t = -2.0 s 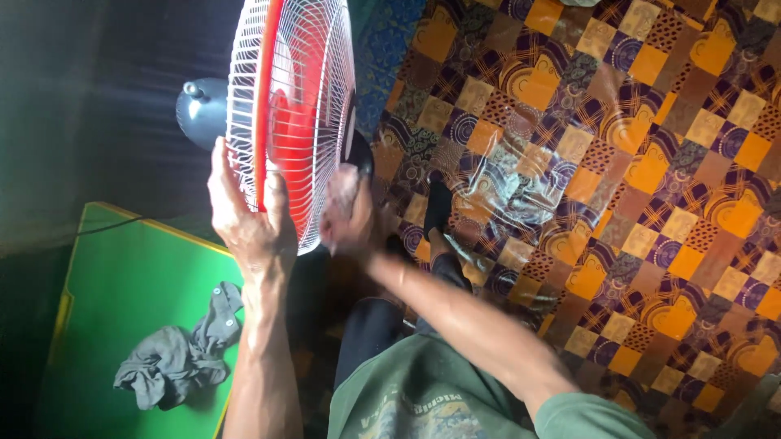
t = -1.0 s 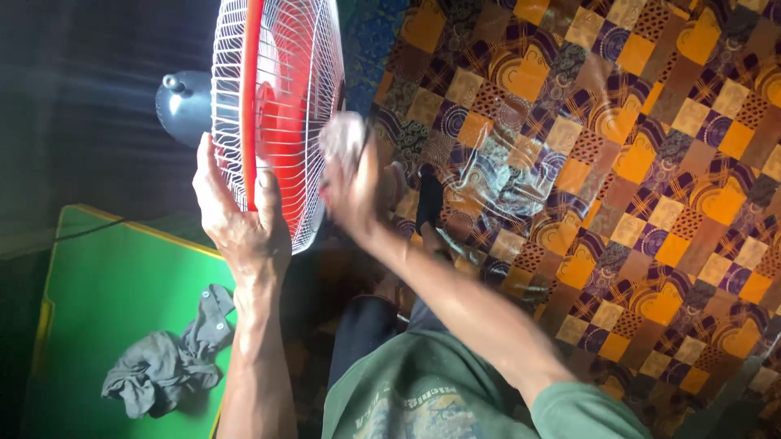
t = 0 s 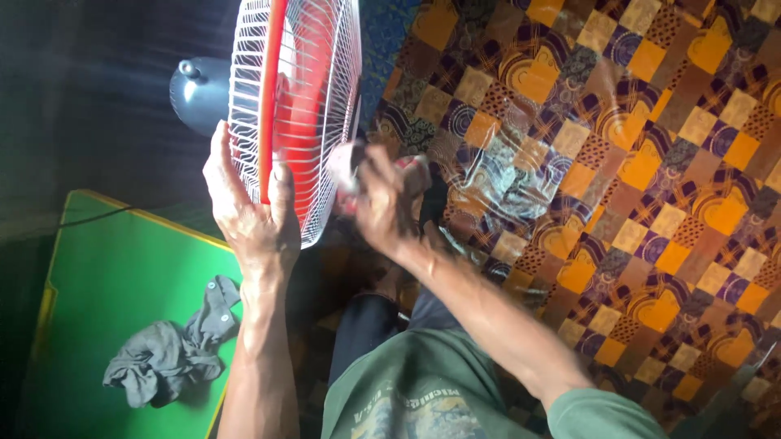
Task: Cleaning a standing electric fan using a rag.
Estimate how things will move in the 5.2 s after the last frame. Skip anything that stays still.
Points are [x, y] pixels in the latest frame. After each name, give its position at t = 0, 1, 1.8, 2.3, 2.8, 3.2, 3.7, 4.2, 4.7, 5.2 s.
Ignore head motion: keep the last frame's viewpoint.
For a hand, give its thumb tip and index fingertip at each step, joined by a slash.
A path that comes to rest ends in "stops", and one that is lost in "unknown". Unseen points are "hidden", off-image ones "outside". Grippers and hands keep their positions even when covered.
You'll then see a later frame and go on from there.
red and white standing fan: [287, 98] [294, 101] [299, 106] [285, 107] [285, 107] [266, 90] [263, 96] [257, 90] [230, 94] [220, 93]
white rag with red stripes: [356, 173] [526, 97] [467, 180] [463, 174] [491, 172] [554, 156] [542, 142] [363, 211] [314, 158] [309, 139]
left hand: [283, 161]/[219, 129] [292, 169]/[231, 132] [311, 179]/[227, 151] [413, 208]/[412, 204] [317, 218]/[266, 204] [277, 179]/[217, 137] [276, 182]/[213, 145] [254, 179]/[193, 156] [251, 201]/[174, 162] [248, 203]/[172, 167]
right hand: [365, 182]/[346, 158] [578, 98]/[574, 84] [467, 182]/[469, 174] [470, 183]/[465, 167] [493, 191]/[489, 192] [508, 191]/[514, 163] [527, 148]/[542, 130] [370, 230]/[372, 227] [314, 167]/[311, 155] [303, 168]/[299, 150]

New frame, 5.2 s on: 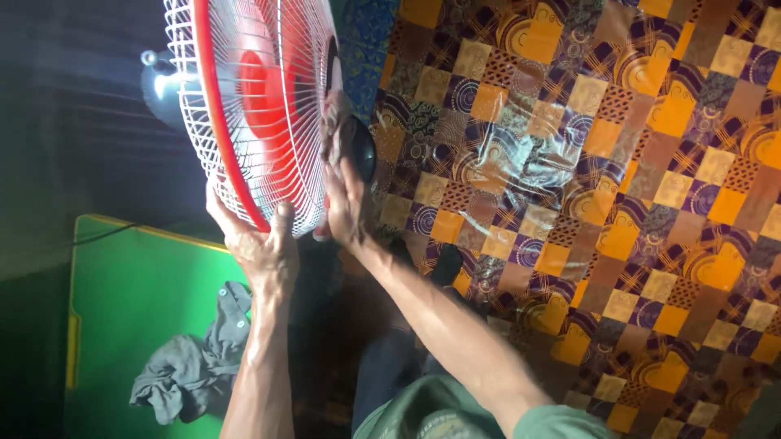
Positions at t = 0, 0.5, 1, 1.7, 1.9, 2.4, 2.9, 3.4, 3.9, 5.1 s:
red and white standing fan: [254, 91] [248, 90] [263, 92] [258, 88] [260, 87] [257, 90] [258, 85] [253, 84] [253, 83] [271, 91]
white rag with red stripes: [333, 140] [335, 138] [324, 237] [342, 159] [338, 225] [335, 224] [340, 224] [355, 173] [362, 119] [354, 193]
left hand: [291, 199]/[214, 177] [284, 197]/[212, 170] [289, 203]/[220, 178] [314, 204]/[216, 178] [309, 204]/[216, 176] [310, 202]/[219, 173] [309, 202]/[217, 174] [309, 195]/[217, 174] [314, 193]/[216, 171] [314, 202]/[221, 178]
right hand: [332, 168]/[324, 154] [334, 162]/[331, 157] [317, 261]/[311, 260] [339, 172]/[333, 178] [337, 222]/[337, 223] [344, 212]/[335, 217] [345, 213]/[341, 223] [339, 200]/[337, 205] [347, 163]/[349, 166] [350, 184]/[349, 188]

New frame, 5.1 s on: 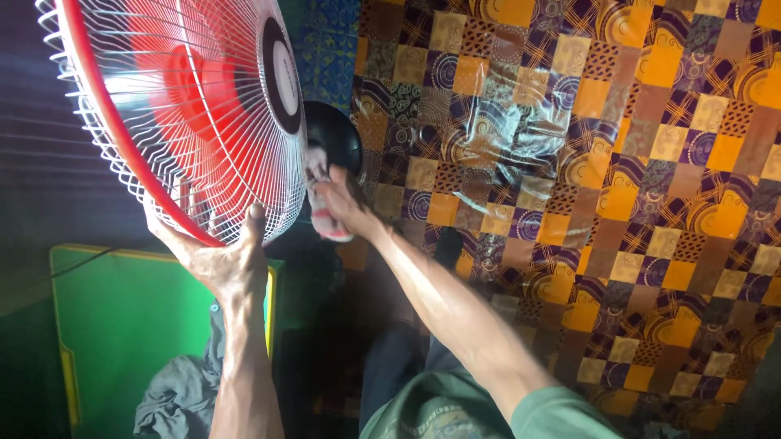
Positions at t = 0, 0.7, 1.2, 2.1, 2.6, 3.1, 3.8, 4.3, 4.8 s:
red and white standing fan: [193, 88] [193, 82] [182, 77] [185, 80] [187, 77] [188, 73] [184, 77] [188, 75] [192, 74]
white rag with red stripes: [322, 195] [323, 180] [315, 147] [319, 157] [320, 162] [320, 128] [323, 143] [318, 177] [352, 172]
left hand: [262, 205]/[156, 189] [270, 206]/[167, 191] [266, 203]/[157, 192] [252, 200]/[140, 192] [258, 199]/[147, 189] [260, 201]/[155, 186] [260, 203]/[153, 189] [263, 204]/[154, 188] [262, 199]/[148, 187]
right hand: [316, 187]/[316, 191] [319, 158]/[323, 136] [305, 137]/[304, 133] [312, 133]/[311, 140] [319, 148]/[312, 144] [314, 113]/[312, 87] [319, 160]/[309, 154] [321, 157]/[317, 151] [323, 181]/[321, 178]

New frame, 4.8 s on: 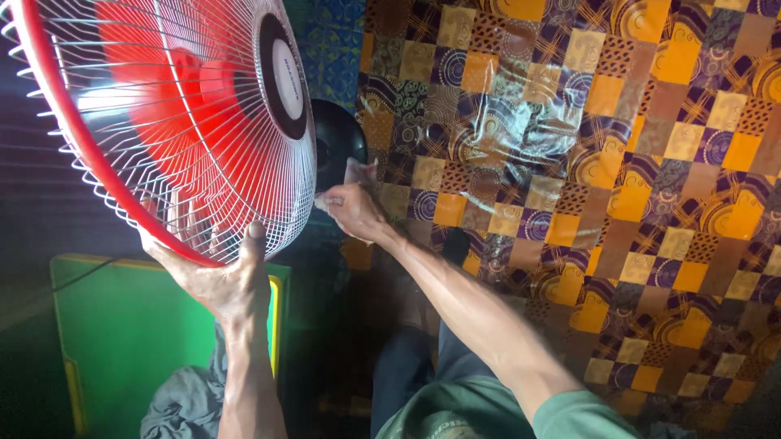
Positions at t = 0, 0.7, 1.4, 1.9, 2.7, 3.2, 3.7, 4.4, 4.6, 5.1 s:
white rag with red stripes: [354, 180] [322, 218] [333, 159] [326, 174] [333, 172] [354, 209] [341, 223] [313, 183] [341, 205] [328, 159]
left hand: [263, 218]/[142, 213] [272, 219]/[159, 214] [265, 217]/[150, 209] [264, 220]/[142, 210] [269, 217]/[147, 209] [269, 220]/[151, 207] [266, 219]/[149, 207] [266, 218]/[154, 209] [260, 222]/[149, 208] [263, 212]/[148, 206]
right hand: [325, 191]/[323, 188] [318, 145]/[312, 146] [319, 150]/[315, 162] [322, 175]/[332, 184] [336, 134]/[332, 125] [348, 157]/[344, 163] [327, 181]/[320, 187] [312, 176]/[306, 182] [328, 232]/[306, 226] [309, 208]/[299, 203]

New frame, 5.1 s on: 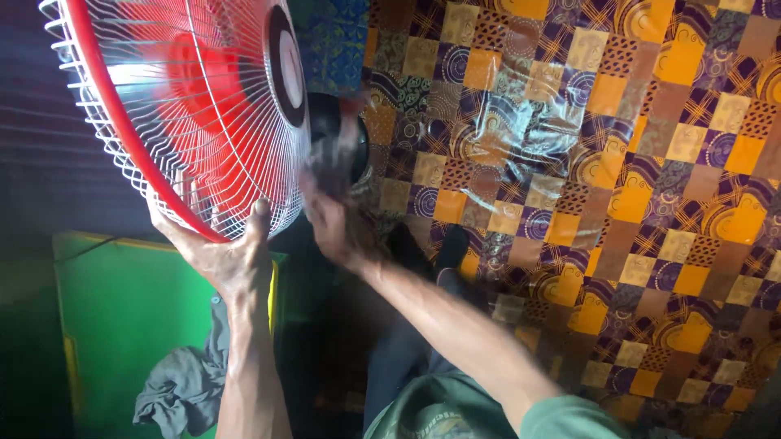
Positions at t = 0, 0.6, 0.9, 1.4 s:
white rag with red stripes: [332, 152] [345, 182] [333, 196] [328, 205]
right hand: [312, 200]/[302, 194] [321, 201]/[310, 194] [340, 180]/[323, 162] [324, 196]/[307, 196]

